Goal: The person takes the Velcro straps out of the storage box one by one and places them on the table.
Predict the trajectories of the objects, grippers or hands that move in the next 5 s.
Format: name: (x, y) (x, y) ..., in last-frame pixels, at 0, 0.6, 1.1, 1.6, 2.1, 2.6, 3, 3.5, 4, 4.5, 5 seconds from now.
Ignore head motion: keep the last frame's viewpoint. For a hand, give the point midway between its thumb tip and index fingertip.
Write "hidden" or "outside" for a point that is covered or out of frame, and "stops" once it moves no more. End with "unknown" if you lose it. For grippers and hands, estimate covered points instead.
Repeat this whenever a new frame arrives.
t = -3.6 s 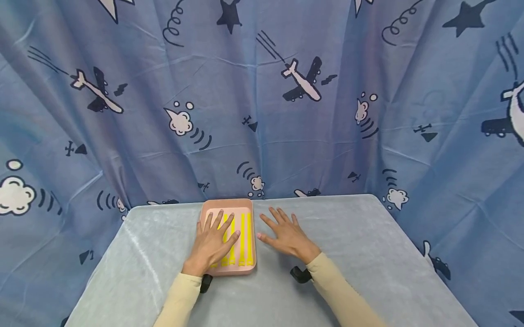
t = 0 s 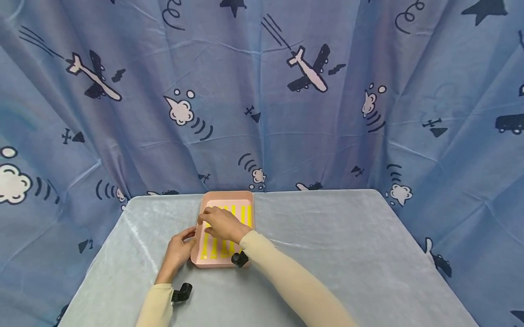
yellow Velcro strap: (206, 235) (206, 235) (207, 235) (208, 235) (206, 236) (205, 229) (206, 222) (213, 220) (221, 222) (230, 220) (241, 222)
right hand: (212, 228) (216, 237) (215, 240) (217, 240) (215, 238) (218, 228) (220, 223) (223, 220) (227, 214) (237, 208) (248, 208)

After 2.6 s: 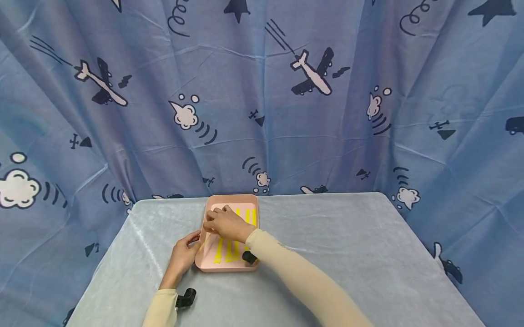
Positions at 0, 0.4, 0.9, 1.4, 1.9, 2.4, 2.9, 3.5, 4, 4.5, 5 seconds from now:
yellow Velcro strap: (209, 233) (211, 226) (217, 224) (225, 226) (234, 223) (245, 226) (258, 221) (273, 215) (275, 217) (271, 218) (269, 221)
right hand: (222, 232) (224, 226) (228, 223) (231, 218) (241, 212) (252, 211) (266, 206) (281, 201) (284, 204) (280, 206) (280, 209)

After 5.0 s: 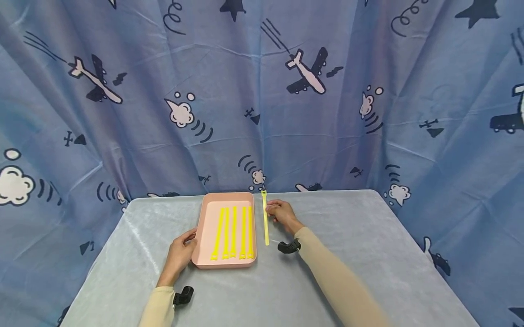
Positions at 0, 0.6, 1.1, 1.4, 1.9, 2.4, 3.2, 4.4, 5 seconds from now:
right hand: (276, 207) (274, 209) (275, 209) (277, 208) (274, 206) (269, 207) (249, 208) (222, 224) (222, 231)

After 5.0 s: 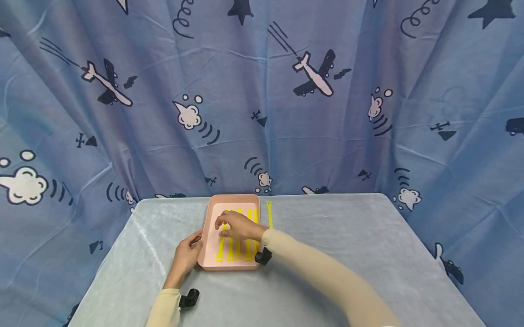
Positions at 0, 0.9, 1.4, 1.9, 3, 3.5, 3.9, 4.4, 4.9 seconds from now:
yellow Velcro strap: (223, 236) (223, 236) (221, 237) (221, 236) (218, 226) (222, 220) (230, 222) (234, 221) (247, 221)
right hand: (227, 232) (231, 239) (231, 237) (227, 237) (229, 225) (231, 218) (238, 213) (246, 210) (256, 209)

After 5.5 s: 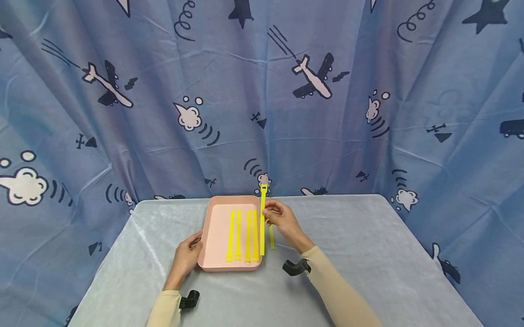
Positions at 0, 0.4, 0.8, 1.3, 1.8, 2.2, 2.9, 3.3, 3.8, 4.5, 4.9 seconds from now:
yellow Velcro strap: (263, 220) (274, 222) (281, 223) (280, 221) (279, 221) (280, 222) stops
right hand: (271, 208) (282, 211) (289, 212) (289, 210) (288, 212) (290, 213) (290, 215) (291, 216) (293, 213) (282, 211) (274, 212)

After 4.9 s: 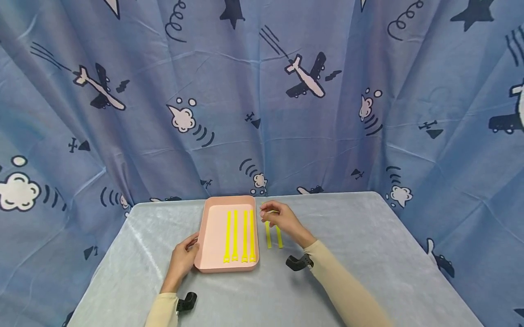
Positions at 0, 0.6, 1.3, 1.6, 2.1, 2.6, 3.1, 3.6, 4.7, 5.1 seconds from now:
yellow Velcro strap: (228, 236) (228, 236) (228, 236) (228, 236) (228, 236) (228, 236) (228, 236) (226, 238) (224, 238) (222, 227)
right hand: (269, 211) (252, 216) (232, 224) (229, 231) (231, 238) (235, 241) (235, 242) (233, 242) (232, 237) (229, 232)

